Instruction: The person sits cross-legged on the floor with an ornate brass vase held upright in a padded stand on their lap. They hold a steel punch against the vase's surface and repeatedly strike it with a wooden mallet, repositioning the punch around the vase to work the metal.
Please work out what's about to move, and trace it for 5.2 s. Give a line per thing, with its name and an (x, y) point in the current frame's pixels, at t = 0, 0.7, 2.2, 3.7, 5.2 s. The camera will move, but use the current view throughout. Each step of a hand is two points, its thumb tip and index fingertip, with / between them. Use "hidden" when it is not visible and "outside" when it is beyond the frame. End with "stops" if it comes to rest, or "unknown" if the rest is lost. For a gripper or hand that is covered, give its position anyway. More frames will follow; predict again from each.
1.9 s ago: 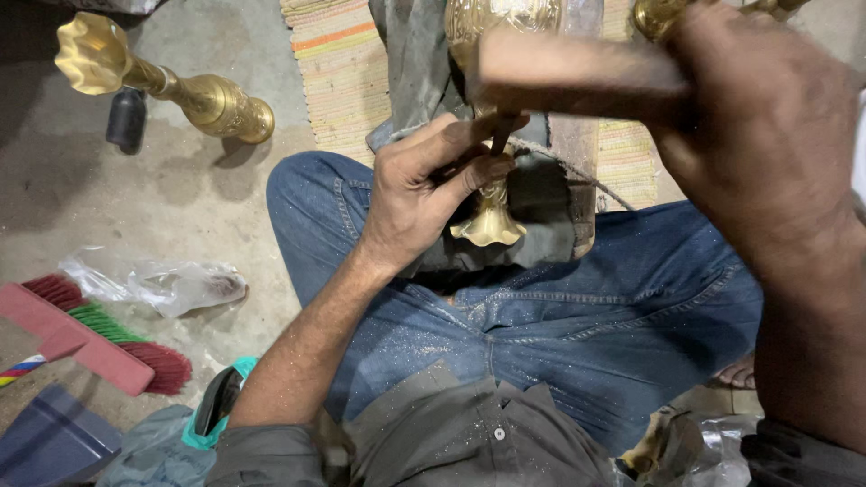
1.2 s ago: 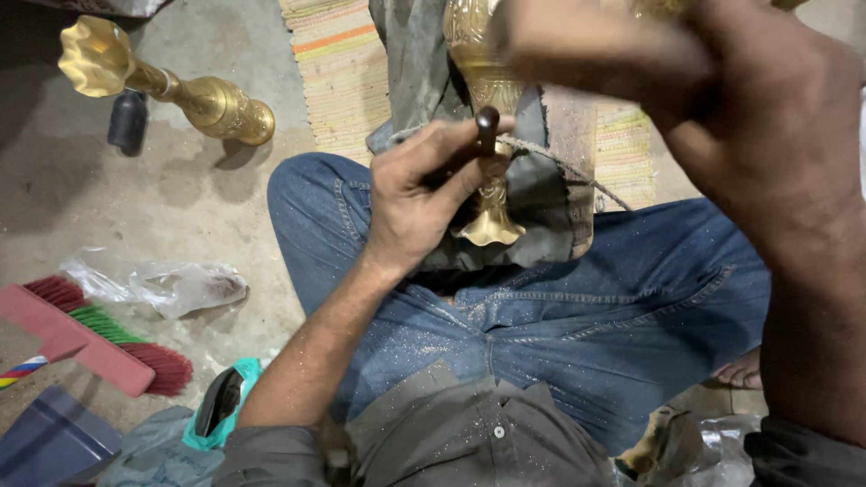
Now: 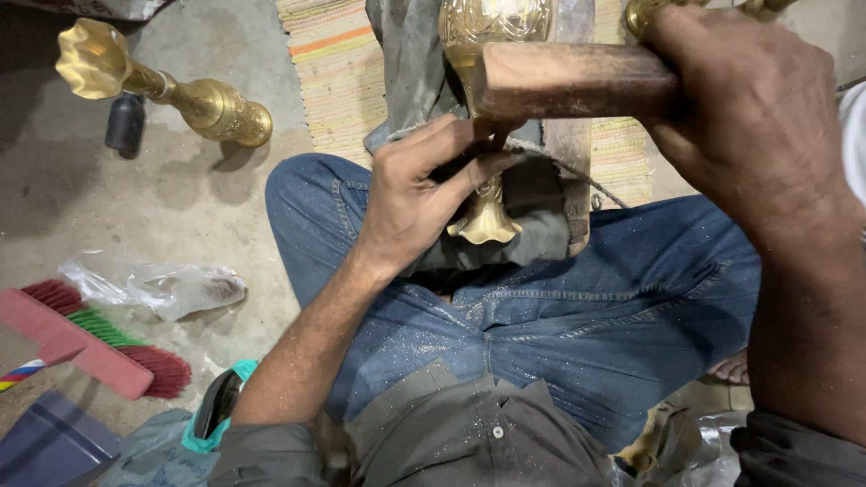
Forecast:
wooden mallet: (589, 81) (579, 95) (609, 60) (590, 93) (625, 90)
steel punch: (498, 138) (489, 147) (523, 130) (512, 140) (502, 123)
left hand: (497, 166)/(499, 123) (490, 167)/(492, 125) (515, 164)/(517, 116) (506, 171)/(515, 121) (501, 164)/(509, 120)
right hand: (643, 100)/(657, 54) (634, 103)/(673, 82) (604, 84)/(626, 49) (606, 89)/(628, 68) (635, 98)/(656, 67)

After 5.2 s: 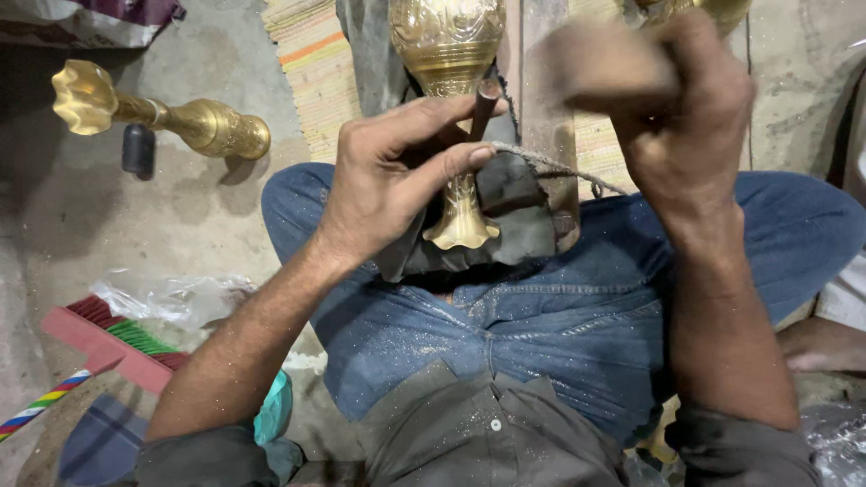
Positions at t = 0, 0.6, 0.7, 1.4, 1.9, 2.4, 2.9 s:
wooden mallet: (616, 68) (689, 47) (682, 45) (599, 86) (622, 86) (555, 145) (486, 227)
steel punch: (480, 119) (521, 128) (521, 130) (483, 128) (504, 133) (439, 102) (375, 151)
left hand: (483, 161)/(487, 115) (513, 163)/(519, 107) (514, 163)/(520, 108) (480, 158)/(487, 109) (497, 161)/(504, 113) (443, 133)/(441, 92) (391, 160)/(377, 125)
right hand: (628, 76)/(646, 40) (625, 93)/(641, 82) (618, 91)/(635, 88) (633, 98)/(655, 67) (650, 108)/(685, 80) (576, 173)/(597, 148) (518, 240)/(508, 209)

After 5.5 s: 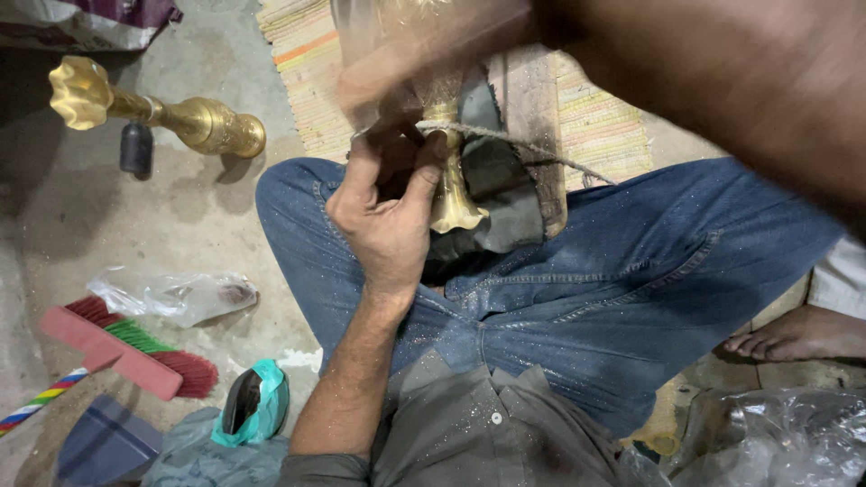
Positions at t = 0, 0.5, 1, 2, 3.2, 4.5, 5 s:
wooden mallet: hidden hidden (478, 19) (501, 92) (591, 56) (500, 255) (512, 203)
steel punch: (410, 133) (413, 134) (410, 131) hidden (435, 146) (330, 175) (408, 139)
ornate brass vase: (438, 95) (438, 95) (438, 95) (438, 95) (438, 95) (440, 73) (451, 67)
left hand: (436, 145)/(408, 121) (437, 148)/(409, 122) (438, 147)/(407, 126) (447, 161)/(420, 136) (453, 159)/(429, 135) (338, 167)/(324, 157) (430, 147)/(415, 125)

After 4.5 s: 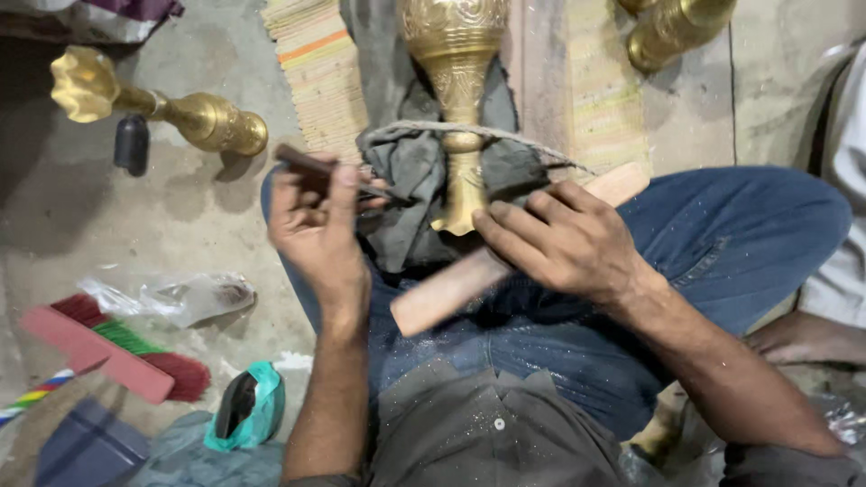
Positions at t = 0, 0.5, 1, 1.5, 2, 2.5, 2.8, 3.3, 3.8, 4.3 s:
wooden mallet: (507, 257) (521, 206) outside (405, 17) (466, 74) (447, 82) (430, 62) (487, 105) (476, 76) (509, 91)
steel punch: (338, 174) (418, 140) (440, 144) (433, 149) (438, 158) (432, 158) (430, 158) (434, 159) (439, 159) hidden
left hand: (347, 167)/(332, 157) (440, 149)/(426, 127) (459, 154)/(446, 131) (464, 159)/(439, 147) (461, 164)/(437, 160) (462, 166)/(430, 154) (460, 163)/(431, 163) (469, 171)/(441, 159) (467, 168)/(440, 153) (472, 181)/(432, 161)
right hand: (506, 236)/(482, 208) (539, 201)/(536, 174) outside (544, 19)/outside (553, 38)/(556, 9) (563, 51)/(566, 26) (573, 56)/(575, 34) (589, 61)/(586, 42) (601, 66)/(597, 51) (617, 67)/(610, 54)

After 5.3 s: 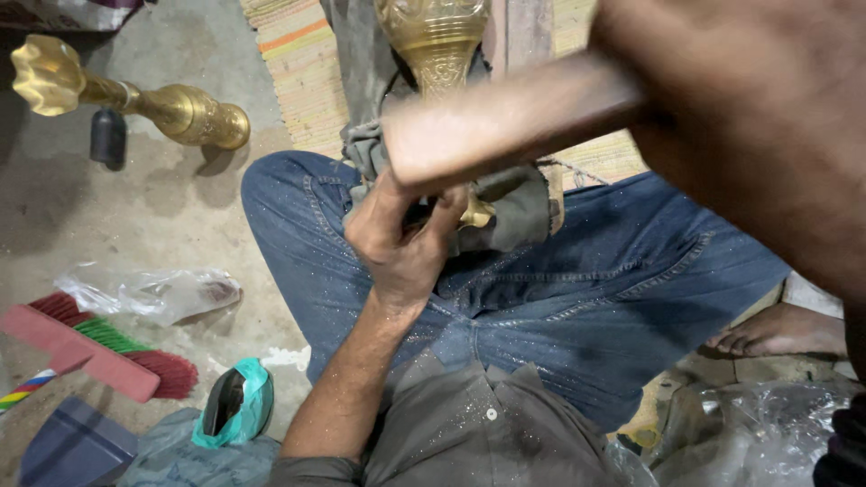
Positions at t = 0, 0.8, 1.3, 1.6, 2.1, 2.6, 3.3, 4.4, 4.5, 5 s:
wooden mallet: (521, 119) (482, 213) (486, 192) (613, 79) (570, 62) (552, 66) (565, 85) (628, 58) (621, 65) (583, 84)
steel punch: hidden (346, 168) (386, 98) (460, 104) (492, 130) (500, 124) (499, 124) (498, 118) stops
left hand: (458, 179)/(430, 167) (364, 166)/(348, 140) (416, 116)/(399, 68) (468, 145)/(457, 85) (490, 158)/(485, 112) stops
right hand: (602, 71)/(601, 52) (518, 235)/(517, 200) (504, 239)/(513, 183) (583, 146)/(628, 94) (574, 119)/(601, 59) (557, 103)/(575, 66) (575, 102)/(596, 105) (593, 98)/(627, 47) (593, 106)/(618, 73) (595, 122)/(614, 93)

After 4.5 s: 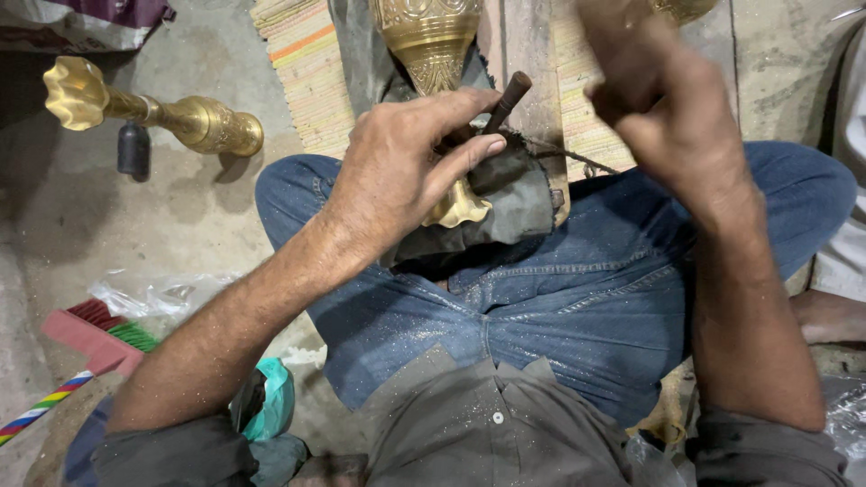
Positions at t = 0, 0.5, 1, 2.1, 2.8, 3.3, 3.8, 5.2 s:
wooden mallet: (625, 51) (588, 73) (606, 61) (640, 35) (641, 25) (580, 60) (584, 37) (608, 3)
steel punch: (501, 111) (501, 110) (499, 110) (489, 107) (485, 105) (482, 106) stops
left hand: (499, 149)/(490, 103) (496, 149)/(490, 105) (498, 151)/(488, 105) (491, 146)/(483, 96) (489, 143)/(479, 97) stops
right hand: (598, 94)/(623, 60) (602, 111)/(620, 80) (600, 108)/(625, 81) (604, 86)/(625, 74) (598, 81)/(631, 61) (613, 74)/(622, 46) (612, 78)/(643, 56) (614, 54)/(631, 6)

